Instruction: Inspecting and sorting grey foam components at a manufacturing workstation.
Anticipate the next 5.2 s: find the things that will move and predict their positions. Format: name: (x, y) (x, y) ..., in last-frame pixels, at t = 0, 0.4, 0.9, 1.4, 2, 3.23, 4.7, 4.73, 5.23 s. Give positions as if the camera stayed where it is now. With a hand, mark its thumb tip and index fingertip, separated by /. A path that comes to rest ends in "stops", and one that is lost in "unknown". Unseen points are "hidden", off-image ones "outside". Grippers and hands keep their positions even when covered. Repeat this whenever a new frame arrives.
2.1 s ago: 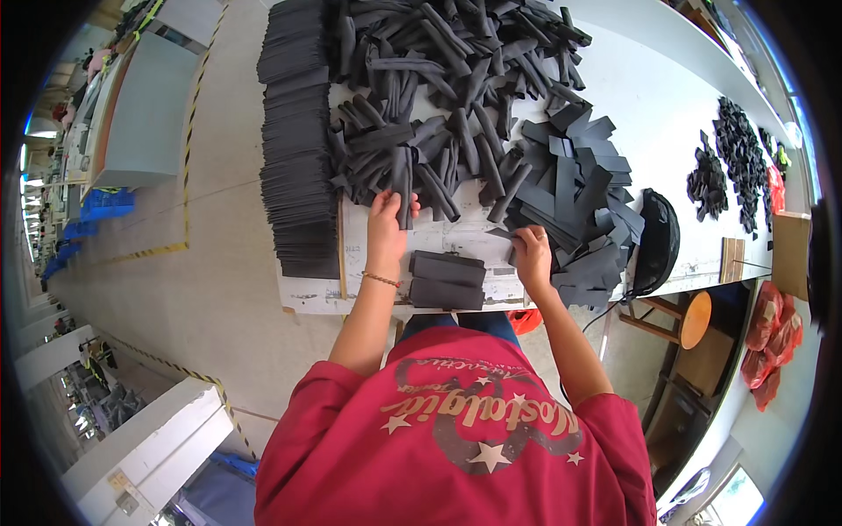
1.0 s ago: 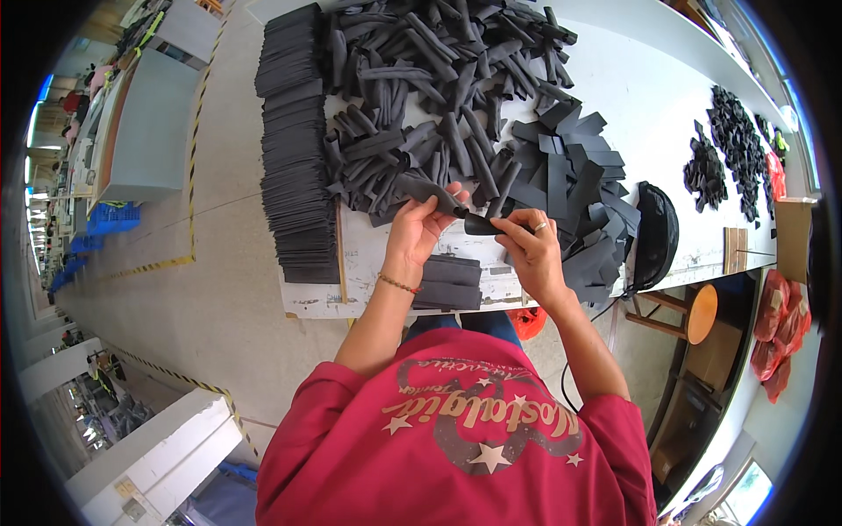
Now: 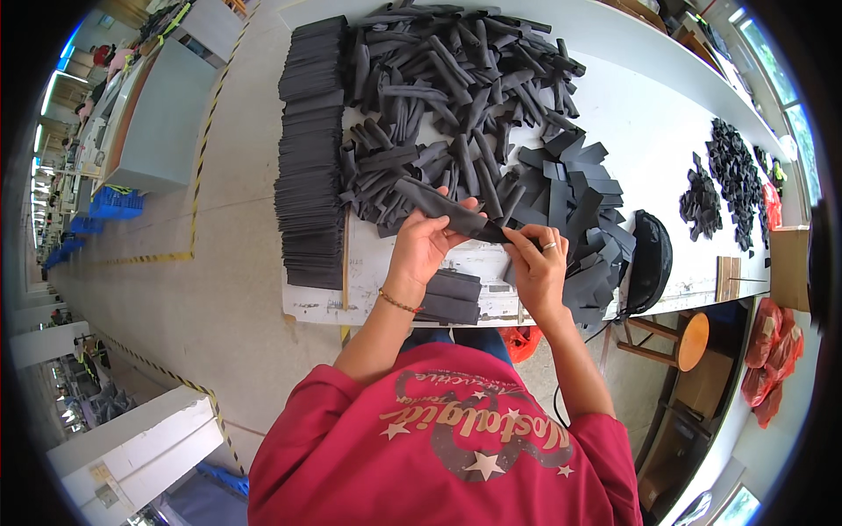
grey fabric sleeve: (441, 208) (450, 215) (446, 208) (422, 212) (421, 217) (426, 217) (451, 195) (449, 195) (457, 189)
left hand: (444, 216)/(447, 190) (445, 217)/(453, 196) (450, 218)/(452, 189) (451, 209)/(471, 205) (446, 209)/(466, 206) (433, 200)/(457, 194) (459, 217)/(458, 227) (460, 218)/(458, 229) (464, 233)/(469, 242)
right hand: (511, 248)/(511, 230) (523, 253)/(512, 230) (517, 250)/(507, 226) (481, 261)/(487, 236) (479, 262)/(484, 247) (476, 246)/(480, 239) (493, 227)/(494, 211) (490, 227)/(488, 216) (483, 228)/(475, 229)

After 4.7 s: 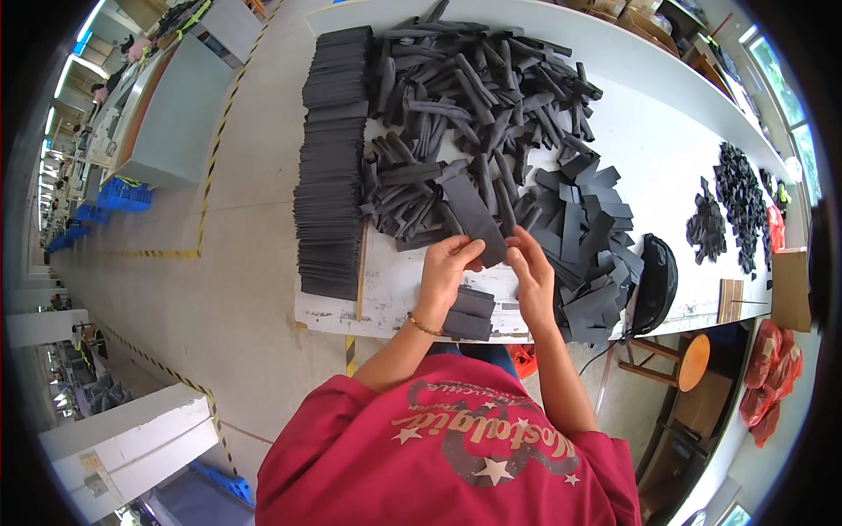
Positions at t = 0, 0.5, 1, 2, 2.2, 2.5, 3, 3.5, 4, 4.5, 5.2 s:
grey fabric sleeve: (474, 220) (481, 215) (473, 235) (468, 302) (468, 302) (468, 302) (468, 302) (468, 302) (468, 302) hidden hidden
flat dark grey insert strip: hidden hidden hidden hidden (571, 219) (572, 221) (515, 256) (502, 263) (505, 254) hidden hidden
left hand: (482, 242)/(480, 253) (486, 258)/(490, 266) (466, 247)/(469, 244) (455, 234)/(456, 239) (458, 238)/(459, 239) (456, 234)/(458, 233) (457, 236)/(454, 217) (459, 232)/(456, 220) (470, 238)/(467, 219) (474, 231)/(490, 232) (452, 223)/(470, 217)
right hand: (511, 253)/(510, 241) (504, 254)/(496, 254) (498, 261)/(494, 263) (560, 258)/(566, 259) (568, 230)/(576, 229) (572, 235)/(576, 231) (514, 275)/(525, 263) (504, 277)/(508, 255) (512, 267)/(513, 250) (483, 282)/(496, 259) (495, 281)/(502, 270)

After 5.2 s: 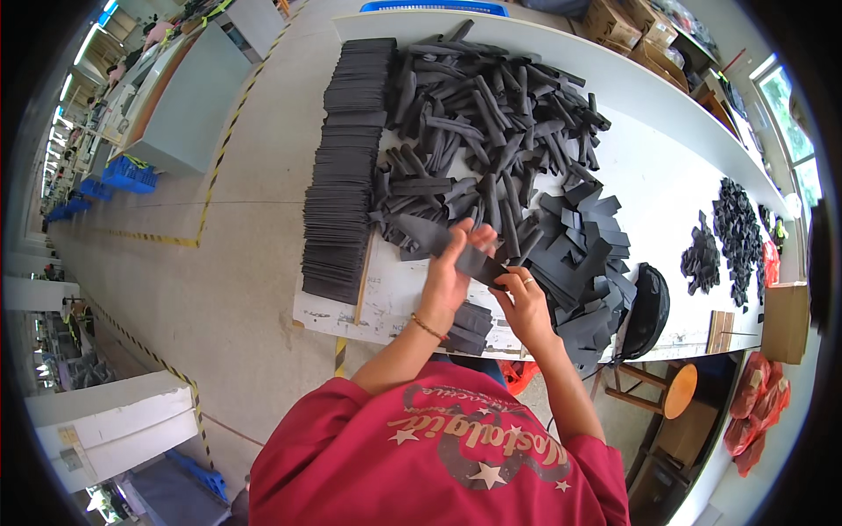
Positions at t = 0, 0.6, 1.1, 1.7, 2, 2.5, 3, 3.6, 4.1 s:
grey fabric sleeve: (450, 249) (440, 244) (440, 247) (441, 239) (457, 237) (449, 228) (451, 246) (455, 308) (472, 307)
left hand: (459, 231)/(477, 228) (467, 235)/(487, 234) (470, 235)/(490, 237) (452, 222)/(474, 217) (459, 226)/(482, 221) (436, 217)/(461, 213) (439, 243)/(441, 245) (431, 296)/(430, 298) (459, 245)/(451, 246)
right hand: (495, 291)/(503, 280) (489, 277)/(493, 272) (489, 274)/(492, 268) (487, 261)/(491, 265) (497, 250)/(492, 251) (484, 256)/(486, 247) (494, 266)/(492, 255) (489, 319)/(488, 319) (538, 285)/(548, 277)

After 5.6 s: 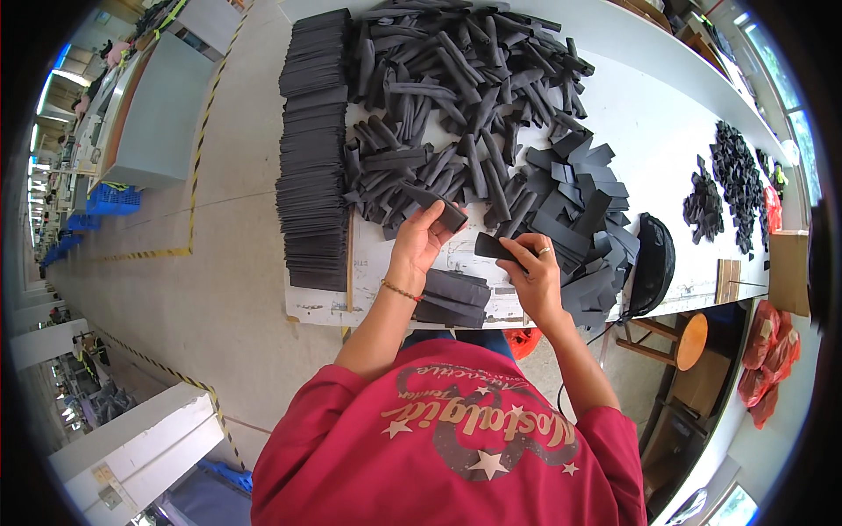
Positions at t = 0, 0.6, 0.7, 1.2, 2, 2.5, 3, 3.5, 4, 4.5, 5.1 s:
grey fabric sleeve: (434, 206) (435, 215) (431, 211) (416, 223) (412, 222) (399, 225) (394, 222) (419, 232) (423, 261) (447, 282) (467, 284)
flat dark grey insert strip: (497, 249) (486, 235) (480, 235) hidden hidden hidden hidden hidden hidden hidden hidden
left hand: (440, 203)/(444, 201) (463, 219)/(455, 213) (465, 220)/(456, 211) (449, 212)/(468, 214) (441, 201)/(462, 199) (440, 205)/(461, 200) (430, 202)/(453, 196) (401, 196)/(418, 184) (411, 243)/(406, 235) (423, 247)/(419, 239) (426, 205)/(420, 206)
right hand: (502, 266)/(505, 242) (489, 247)/(489, 226) (478, 250)/(482, 223) (471, 262)/(477, 246) (484, 251)/(488, 244) (479, 248)/(481, 243) (469, 247)/(476, 241) (474, 236)/(477, 233) (483, 276)/(472, 264) (489, 299)/(499, 283) (548, 243)/(549, 240)

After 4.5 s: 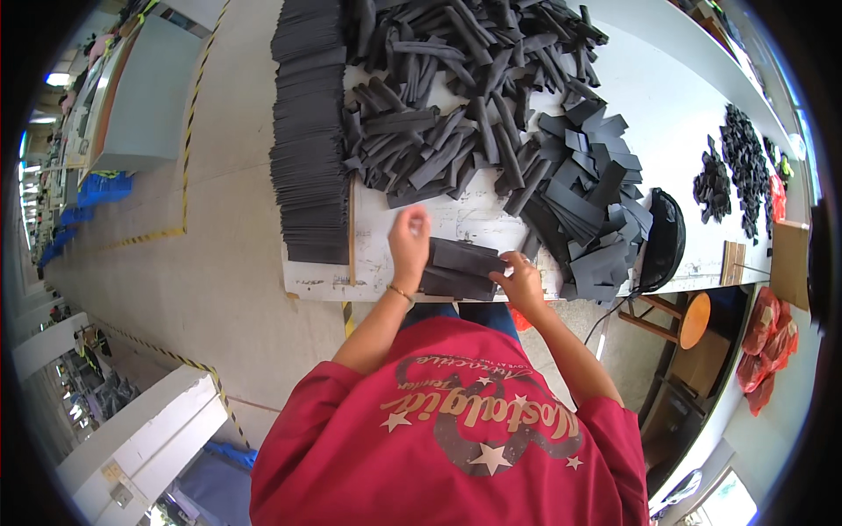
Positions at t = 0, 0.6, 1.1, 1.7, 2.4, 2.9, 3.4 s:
grey fabric sleeve: hidden (427, 164) (437, 178) (483, 189) (488, 192) (494, 199) (503, 208)
flat dark grey insert strip: hidden hidden (556, 200) (521, 205) (524, 253) (514, 256) (525, 228)
left hand: (427, 215)/(423, 207) (430, 171)/(423, 172) (439, 178)/(439, 169) (496, 206)/(499, 183) (513, 232)/(512, 200) (514, 248)/(515, 213) (515, 248)/(516, 209)
right hand: (498, 270)/(508, 254) (558, 213)/(559, 209) (560, 216)/(567, 201) (519, 228)/(528, 196) (511, 248)/(511, 217) (514, 257)/(510, 230) (534, 218)/(531, 217)

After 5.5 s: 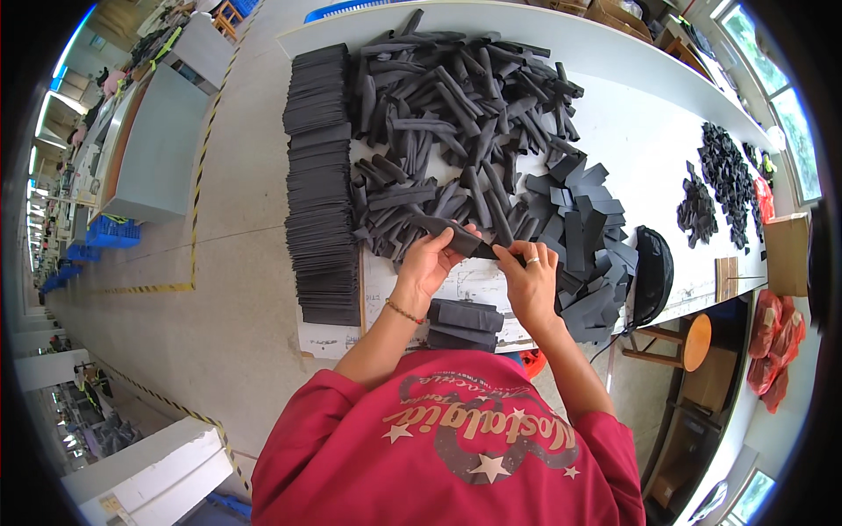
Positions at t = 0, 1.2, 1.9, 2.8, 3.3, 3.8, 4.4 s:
grey fabric sleeve: (446, 234) (427, 236) (439, 237) (433, 231) (418, 230) (445, 244) (458, 291)
left hand: (450, 227)/(458, 223) (436, 220)/(453, 219) (435, 218)/(457, 215) (441, 219)/(462, 215) (416, 211)/(441, 202) (414, 216)/(429, 208) (423, 266)/(426, 267)
right hand: (504, 265)/(500, 249) (481, 281)/(488, 276) (482, 270)/(489, 266) (474, 259)/(480, 254) (495, 249)/(494, 246) (485, 254)/(486, 253) (487, 292)/(488, 294)

